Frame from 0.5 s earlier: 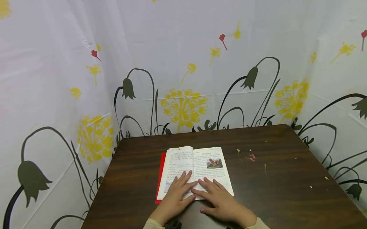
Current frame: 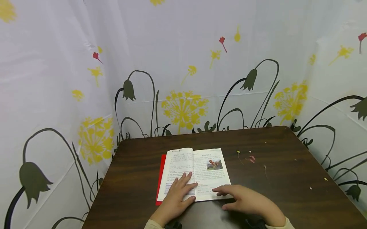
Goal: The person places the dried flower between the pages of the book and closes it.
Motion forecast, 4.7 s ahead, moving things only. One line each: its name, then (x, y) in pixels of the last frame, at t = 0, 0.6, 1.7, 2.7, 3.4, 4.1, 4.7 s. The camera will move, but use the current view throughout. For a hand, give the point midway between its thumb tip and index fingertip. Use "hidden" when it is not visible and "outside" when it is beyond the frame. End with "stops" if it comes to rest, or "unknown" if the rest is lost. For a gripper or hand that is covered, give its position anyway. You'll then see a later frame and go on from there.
thin dried flower with tiny bud: (265, 170) (265, 170) (263, 168) (257, 165) (227, 166) (199, 177) (198, 180)
right hand: (211, 196) (258, 173) (257, 173) (251, 166) (221, 172) (196, 184) (197, 184)

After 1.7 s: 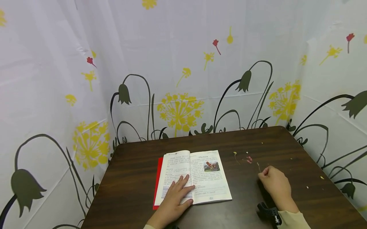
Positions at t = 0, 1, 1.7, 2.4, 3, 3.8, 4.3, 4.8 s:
thin dried flower with tiny bud: (259, 168) (254, 165) (223, 168) (196, 179) (195, 182) (192, 180) stops
right hand: (253, 174) (248, 167) (218, 174) (193, 186) (194, 187) (188, 190) (208, 187) (212, 188)

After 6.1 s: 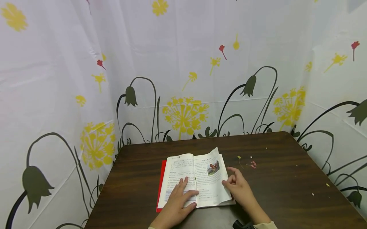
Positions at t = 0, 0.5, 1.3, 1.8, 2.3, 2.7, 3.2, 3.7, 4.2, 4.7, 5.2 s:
left hand: (191, 197) (191, 197) (188, 192) (179, 181) (173, 176) (177, 180) (187, 189) stops
right hand: (215, 175) (215, 178) (203, 178) (189, 198) (186, 206) (185, 208) (187, 205) (199, 185) (238, 156) (236, 167) (235, 170)

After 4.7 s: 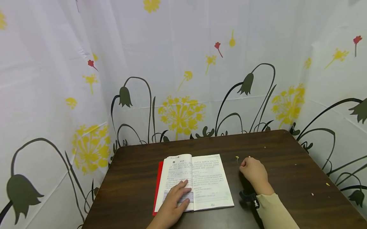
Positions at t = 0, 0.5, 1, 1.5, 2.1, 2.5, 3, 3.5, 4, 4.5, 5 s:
yellow dried flower: (237, 160) (236, 161) (236, 160) (236, 157) (233, 155) (226, 157) (203, 176) (200, 179) (199, 183) (199, 180) (197, 181)
right hand: (234, 167) (233, 170) (234, 170) (230, 166) (230, 160) (230, 158) (207, 178) (199, 185) (197, 192) (188, 195) (202, 196)

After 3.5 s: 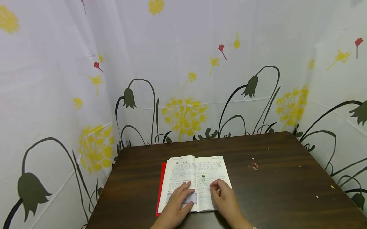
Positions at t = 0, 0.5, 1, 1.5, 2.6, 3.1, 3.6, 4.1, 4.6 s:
left hand: (187, 195) (187, 195) (187, 195) (188, 195) (187, 196) (187, 196) (186, 194) (180, 185) (166, 187)
right hand: (203, 186) (200, 193) (192, 195) (205, 197) (215, 176) (214, 175) (197, 187) (190, 200) (189, 203)

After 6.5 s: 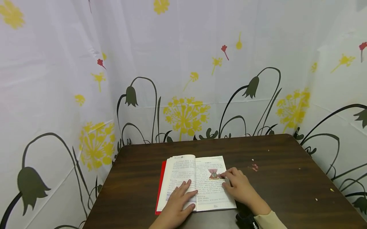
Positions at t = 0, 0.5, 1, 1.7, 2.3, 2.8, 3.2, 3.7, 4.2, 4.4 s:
book with red cover: (196, 183) (196, 183) (196, 183) (196, 183) (196, 183) (196, 183) (196, 183) (201, 183) (204, 181) (200, 181)
pink dried flower sprig: (255, 168) (255, 168) (251, 170) (238, 172) (236, 172) (234, 170) (222, 179) (205, 190) (204, 186) hidden
left hand: (190, 197) (190, 197) (190, 197) (190, 197) (190, 197) (168, 187) (162, 185) (165, 180) (165, 177) (162, 175)
right hand: (214, 178) (235, 168) (243, 172) (237, 174) (234, 175) (231, 173) unknown

